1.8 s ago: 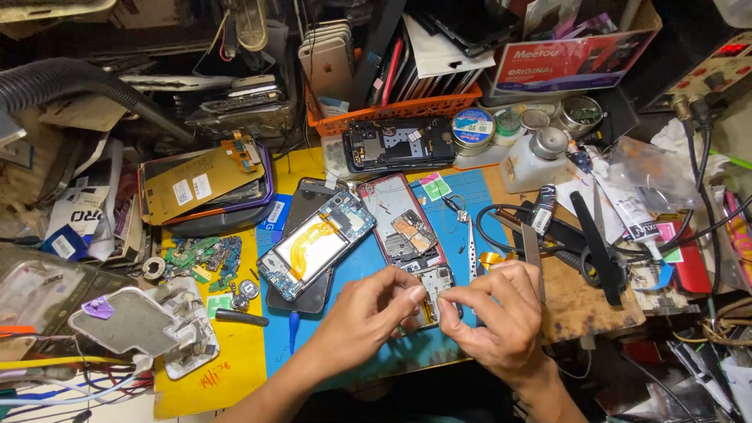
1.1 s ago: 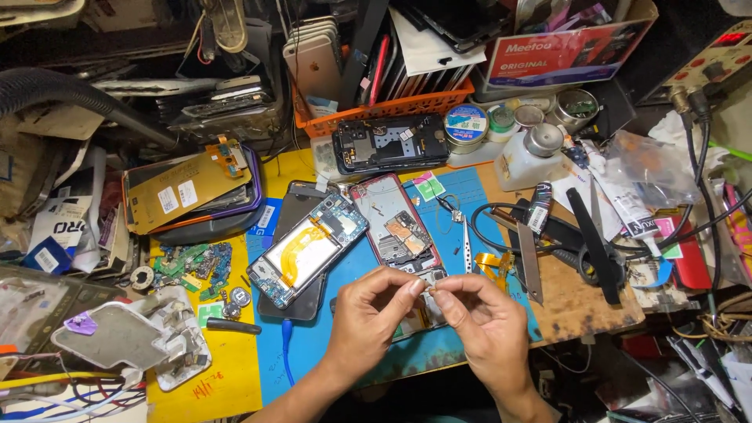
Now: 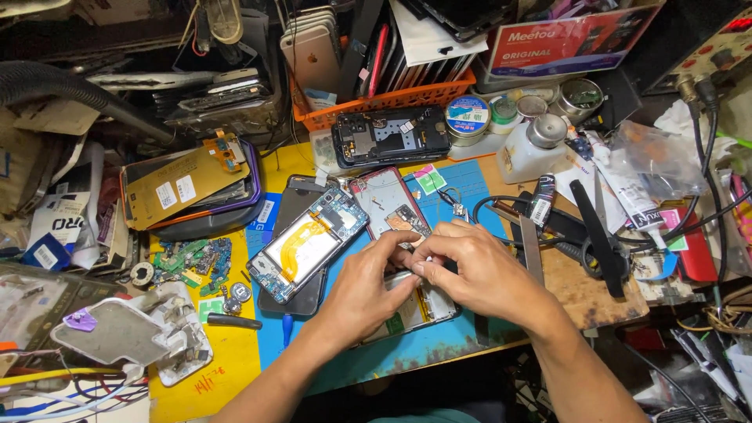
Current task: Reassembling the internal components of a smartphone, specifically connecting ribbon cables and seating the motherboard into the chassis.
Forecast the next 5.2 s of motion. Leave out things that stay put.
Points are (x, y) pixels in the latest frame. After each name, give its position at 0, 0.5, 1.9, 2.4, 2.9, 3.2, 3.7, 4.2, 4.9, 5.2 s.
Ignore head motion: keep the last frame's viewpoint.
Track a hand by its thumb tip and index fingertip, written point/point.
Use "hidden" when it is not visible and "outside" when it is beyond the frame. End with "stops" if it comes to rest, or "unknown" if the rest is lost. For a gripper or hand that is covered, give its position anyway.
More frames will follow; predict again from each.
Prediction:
left hand: (417, 282)/(418, 239) (406, 259)/(408, 252) (404, 269)/(408, 258) (403, 273)/(406, 267) (403, 276)/(405, 271) (403, 279)/(405, 272) (405, 283)/(407, 275) (405, 283)/(406, 275) (406, 284)/(406, 276) (405, 282)/(406, 266)
right hand: (417, 265)/(419, 269) (433, 297)/(431, 246) (439, 278)/(432, 260) (433, 276)/(431, 259) (428, 277)/(429, 258) (427, 276)/(428, 258) (422, 277)/(428, 260) (423, 276)/(428, 262) (417, 277)/(427, 262) (417, 278)/(430, 267)

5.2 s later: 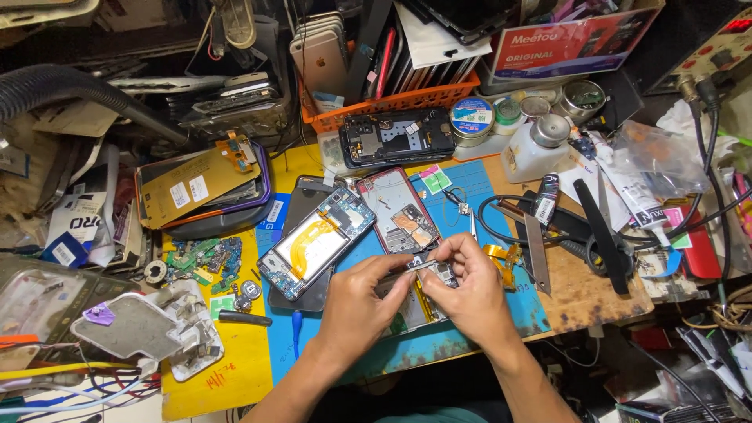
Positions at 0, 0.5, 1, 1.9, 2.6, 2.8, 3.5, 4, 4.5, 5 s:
open smartphone chassis with silver battery: (409, 304) (403, 303) (403, 305) (399, 291) (363, 247) (358, 238) (359, 243) (378, 257) stops
phone motherboard with copper shields: (414, 228) (414, 228) (414, 228) (414, 228) (414, 228) (414, 225) (414, 222) (403, 208) (388, 217) (386, 218)
left hand: (412, 276)/(412, 261) (407, 271)/(409, 267) (410, 273)/(412, 266) (406, 264)/(409, 250) (345, 223)/(349, 207) (339, 216)/(349, 207) (341, 223)/(347, 206) (366, 240)/(372, 221) stops
right hand: (423, 274)/(436, 263) (419, 271)/(431, 259) (423, 275)/(435, 253) (417, 255)/(425, 227) (456, 223)/(455, 207) (425, 244)/(439, 225) (433, 236)/(431, 218) (435, 216)/(437, 200) (423, 220)/(420, 208) (421, 223)/(416, 212)

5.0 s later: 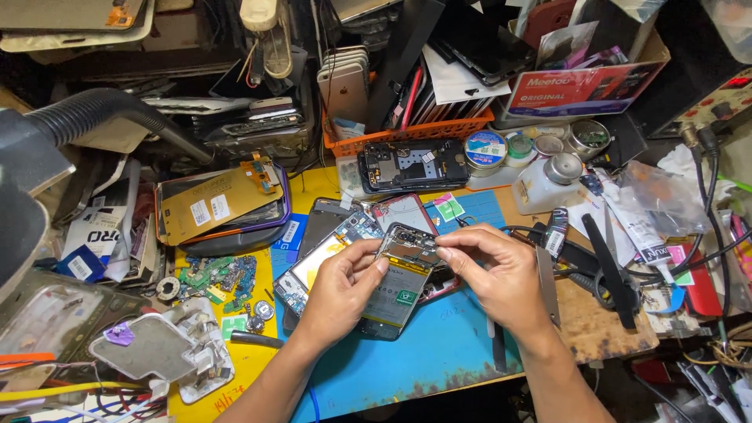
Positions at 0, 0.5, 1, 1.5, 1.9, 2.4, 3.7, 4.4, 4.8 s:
phone motherboard with copper shields: (412, 248) (409, 246) (410, 247) (410, 253) (418, 255) (422, 256) (404, 277) (408, 256) (408, 255)
left hand: (389, 264)/(395, 244) (389, 264)/(396, 245) (389, 265)/(396, 246) (388, 257)/(397, 248) (402, 265)/(407, 252) (404, 270)/(405, 253) (395, 275)/(401, 253) stops
right hand: (442, 253)/(437, 242) (440, 250)/(436, 241) (439, 254)/(434, 245) (435, 257)/(438, 246) (412, 255)/(422, 240) (409, 251)/(427, 244) (424, 303)/(410, 290) (436, 273)/(437, 260) (444, 269)/(434, 253)

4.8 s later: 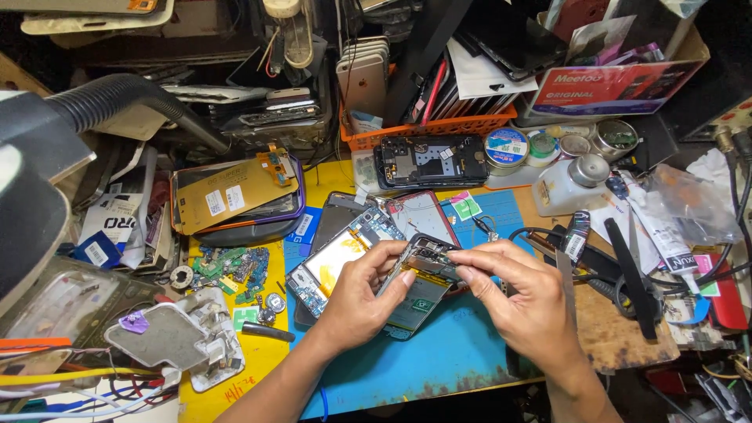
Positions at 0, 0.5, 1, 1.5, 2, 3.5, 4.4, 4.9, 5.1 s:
left hand: (414, 276)/(420, 254) (413, 269)/(421, 256) (411, 261)/(413, 263) (407, 258)/(410, 258) (404, 258)/(406, 255) (399, 258)/(407, 258) (405, 259)/(412, 261) (401, 258)/(412, 255) (406, 262)/(414, 255)
right hand: (462, 272)/(452, 255) (456, 261)/(463, 257) (449, 254)/(461, 250) (453, 256)/(459, 241) (452, 258)/(456, 245) (442, 257)/(455, 249) (446, 261)/(457, 258) (438, 253)/(453, 263) (441, 254)/(456, 263)

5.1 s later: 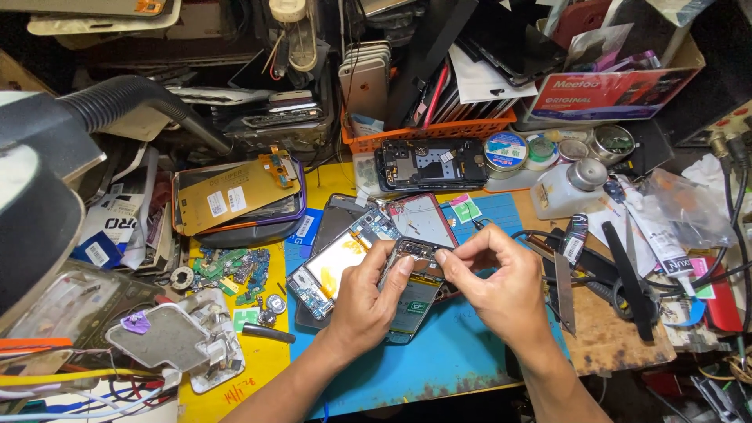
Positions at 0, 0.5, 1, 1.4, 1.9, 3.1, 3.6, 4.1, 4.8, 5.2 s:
phone motherboard with copper shields: (422, 258) (419, 256) (418, 253) (429, 244) (424, 253) (422, 258) stops
left hand: (407, 262)/(414, 255) (401, 260)/(413, 251) (408, 257)/(421, 247) (413, 240)/(424, 250) (400, 242)/(436, 227) (384, 244)/(439, 230) (418, 284)/(438, 234) (411, 259)/(439, 232) (412, 264)/(435, 234) (415, 269)/(436, 241)
right hand: (442, 255)/(456, 264) (443, 265)/(453, 255) (449, 266)/(451, 252) (468, 254)/(464, 234) (437, 257)/(453, 243) (424, 262)/(452, 256) (421, 264)/(458, 255) (430, 248)/(440, 245) (420, 258)/(421, 253) (424, 255)/(415, 235)

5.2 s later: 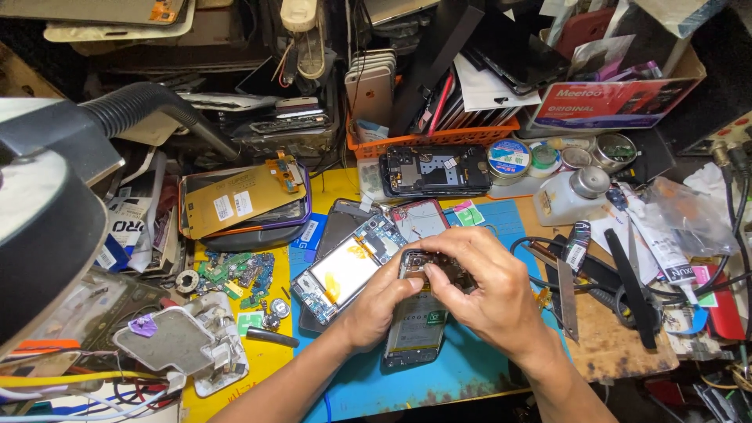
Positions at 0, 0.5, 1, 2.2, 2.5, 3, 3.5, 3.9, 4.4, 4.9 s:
phone motherboard with copper shields: (424, 269) (428, 275) (425, 276) (429, 273) (433, 279) (438, 272) (435, 267) (421, 252) (419, 252) (415, 249)
left hand: (420, 277)/(441, 249) (423, 285)/(442, 244) (422, 281)/(443, 243) (416, 279)/(443, 237) (431, 289)/(443, 239) (425, 275)/(437, 273) (420, 270)/(436, 271) (408, 257)/(422, 256) (411, 257)/(426, 252) (405, 255)/(419, 248)
right hand: (430, 264)/(421, 244) (436, 272)/(428, 270) (434, 266)/(436, 278) (418, 275)/(435, 247) (432, 278)/(434, 266) (462, 266)/(454, 255) (454, 273)/(452, 246) (422, 288)/(425, 274) (421, 285)/(420, 267) (418, 292)/(416, 267)

